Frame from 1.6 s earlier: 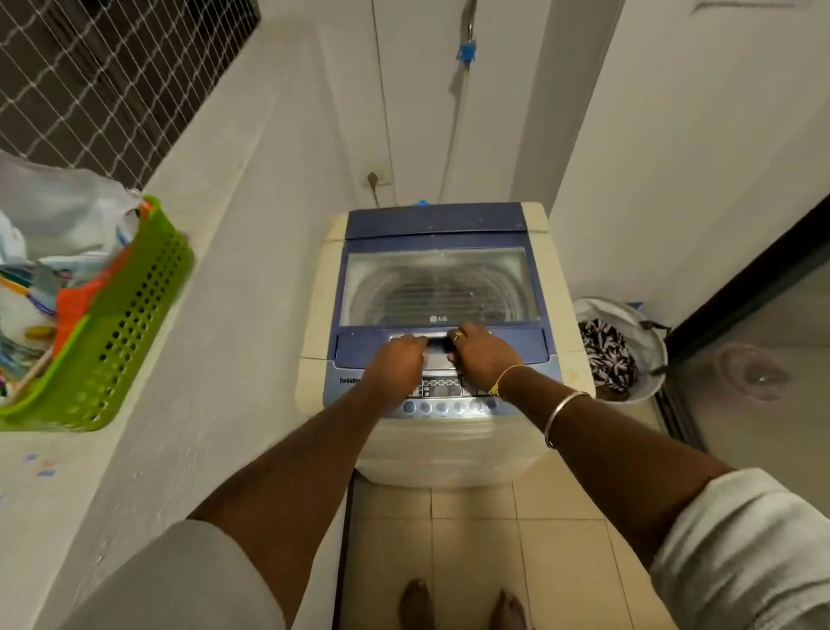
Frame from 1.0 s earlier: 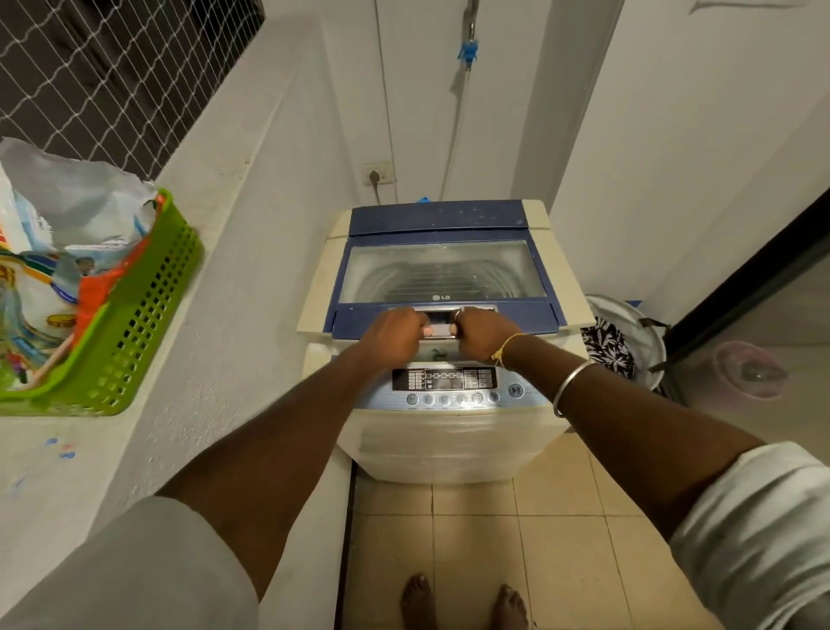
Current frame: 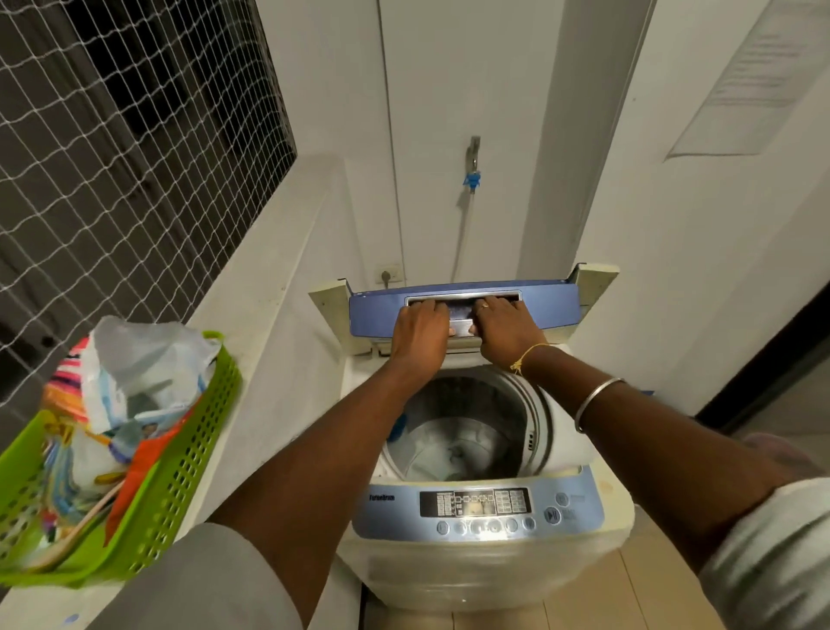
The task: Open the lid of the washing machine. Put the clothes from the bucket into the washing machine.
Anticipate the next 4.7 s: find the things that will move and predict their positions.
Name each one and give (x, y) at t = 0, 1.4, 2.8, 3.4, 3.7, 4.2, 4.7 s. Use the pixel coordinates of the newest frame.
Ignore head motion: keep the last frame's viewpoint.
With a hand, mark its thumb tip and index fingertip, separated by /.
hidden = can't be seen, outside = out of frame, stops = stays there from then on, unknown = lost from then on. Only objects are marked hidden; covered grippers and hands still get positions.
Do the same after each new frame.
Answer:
washing machine lid: (463, 312) (454, 292) (445, 299) stops
left hand: (440, 334)/(438, 308) (441, 287)/(435, 275) (433, 463)/(424, 442) (495, 453)/(485, 428) (570, 444)/(556, 420) (664, 408)/(651, 388) (668, 399)/(657, 382)
right hand: (478, 332)/(475, 316) (475, 299)/(466, 273) (500, 471)/(506, 442) (535, 471)/(536, 443) (601, 465)/(599, 432) (677, 432)/(670, 406) (693, 402)/(691, 382)

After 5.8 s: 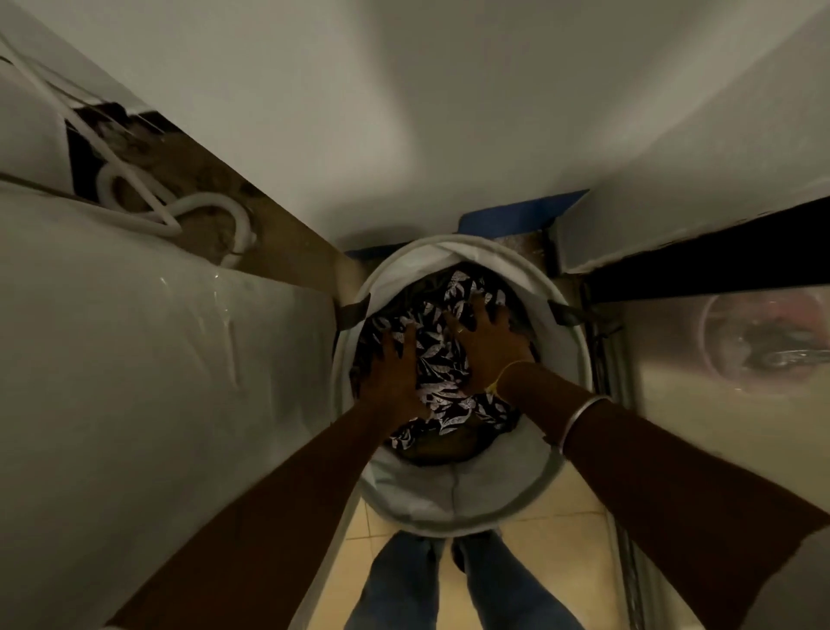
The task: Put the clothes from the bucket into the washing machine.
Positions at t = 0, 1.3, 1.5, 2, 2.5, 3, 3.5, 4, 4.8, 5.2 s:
black and white leaf-print garment: (441, 357) (470, 382) (462, 488) hidden hidden outside outside stops
olive green garment: (444, 446) (444, 446) (444, 446) (444, 446) (444, 446) (444, 446) (444, 446) (444, 446) (444, 446) (445, 400)
left hand: (433, 414)/(408, 325) outside/(361, 517) unknown
right hand: (456, 394)/(450, 311) outside/(606, 548) unknown

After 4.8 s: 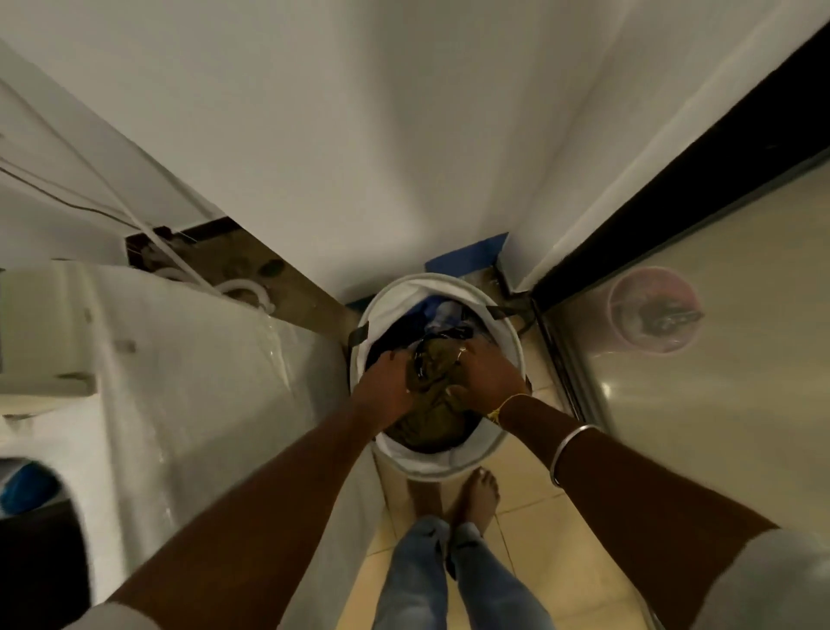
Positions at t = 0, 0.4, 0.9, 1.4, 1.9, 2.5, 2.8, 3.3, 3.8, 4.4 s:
olive green garment: (434, 396) (433, 392) (438, 400) (421, 381) (407, 376) outside outside outside outside outside
left hand: (424, 389)/(413, 360) (427, 422)/(413, 355) (424, 388)/(422, 375) (407, 370)/(405, 360) (373, 383)/(371, 369) unknown
right hand: (448, 389)/(451, 350) (442, 401)/(439, 344) (448, 389)/(439, 369) (435, 373)/(431, 343) (426, 391)/(441, 341) unknown

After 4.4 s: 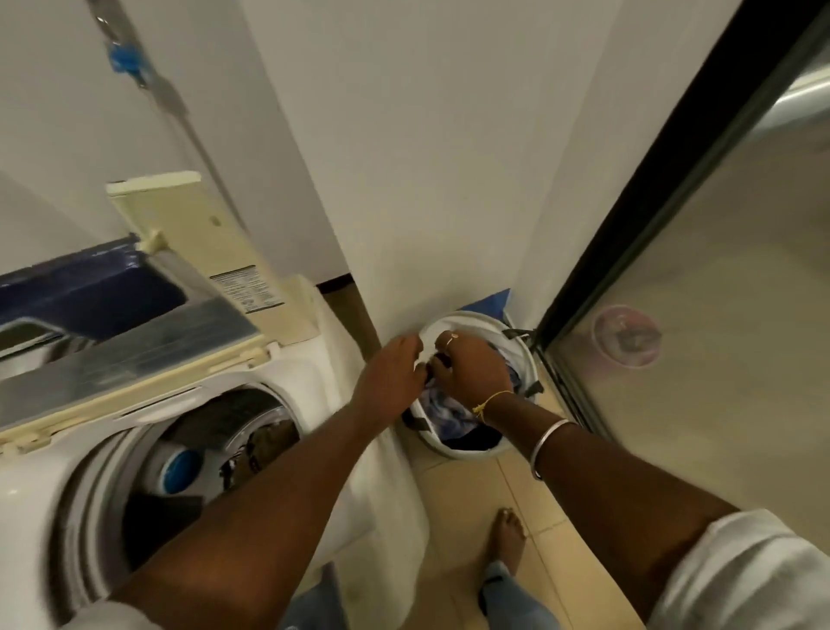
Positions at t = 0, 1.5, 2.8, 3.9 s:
blue plaid shirt: (451, 413) (466, 397) (458, 296) (165, 482)
left hand: (424, 359)/(422, 356) (473, 412)/(448, 386) (440, 331)/(438, 312) (124, 534)/(97, 508)
right hand: (434, 357)/(440, 354) (482, 385)/(468, 368) (489, 315)/(479, 294) (162, 505)/(156, 480)

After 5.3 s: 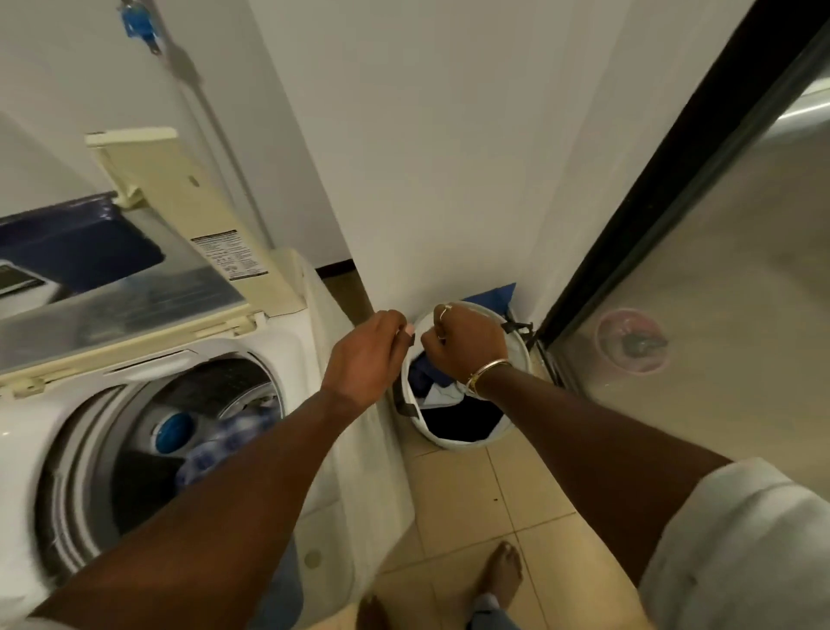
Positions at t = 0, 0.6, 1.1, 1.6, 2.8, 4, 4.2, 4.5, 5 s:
bunch of navy, blue and grey clothes: (432, 377) (432, 377) (457, 395) (454, 399) (454, 282) (127, 395) (172, 404) (226, 435) (243, 454)
left hand: (409, 323)/(404, 332) (441, 337)/(437, 346) (450, 374)/(437, 352) (442, 376)/(437, 366) (445, 314)/(437, 291) outside (50, 498)/(47, 471) (151, 517)/(142, 466) (99, 466)/(106, 456)
right hand: (435, 328)/(448, 336) (470, 323)/(477, 326) (461, 369)/(462, 339) (469, 372)/(461, 354) (494, 320)/(488, 282) (61, 508)/(28, 458) (122, 481)/(110, 439) (200, 487)/(198, 442) (143, 463)/(158, 431)

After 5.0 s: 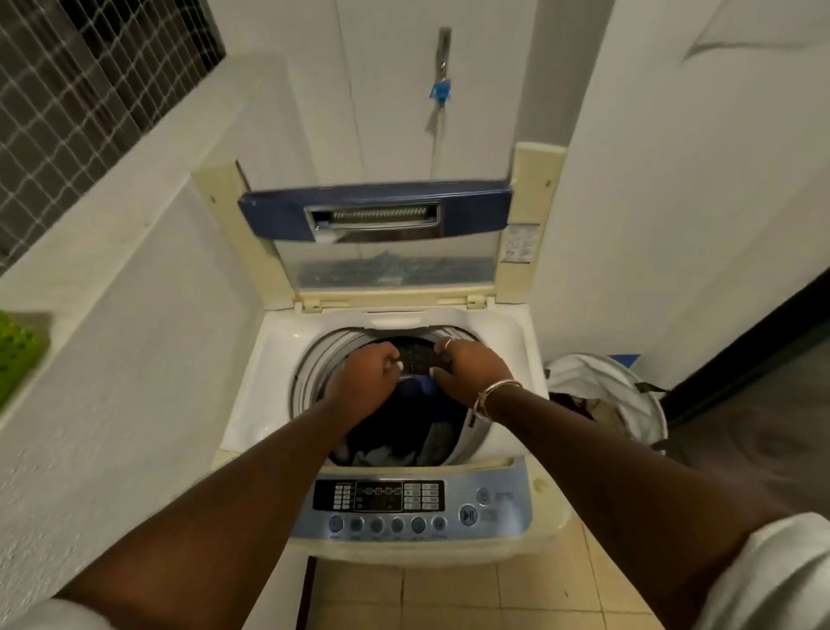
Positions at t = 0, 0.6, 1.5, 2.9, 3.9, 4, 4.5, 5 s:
black garment: (584, 440) (584, 440) (584, 440) (585, 406) (700, 341) (717, 344) (471, 289) (337, 370)
left hand: (403, 361)/(402, 357) (640, 315)/(626, 307) (598, 372)/(598, 368) (568, 401)/(565, 400) (643, 286)/(640, 278) (642, 268)/(638, 258) (359, 166)/(350, 158) (283, 314)/(288, 300)
right hand: (437, 366)/(442, 350) (670, 319)/(671, 298) (624, 384)/(620, 371) (595, 417)/(590, 405) (701, 311)/(696, 284) (711, 292)/(704, 263) (480, 169)/(468, 138) (348, 304)/(347, 268)

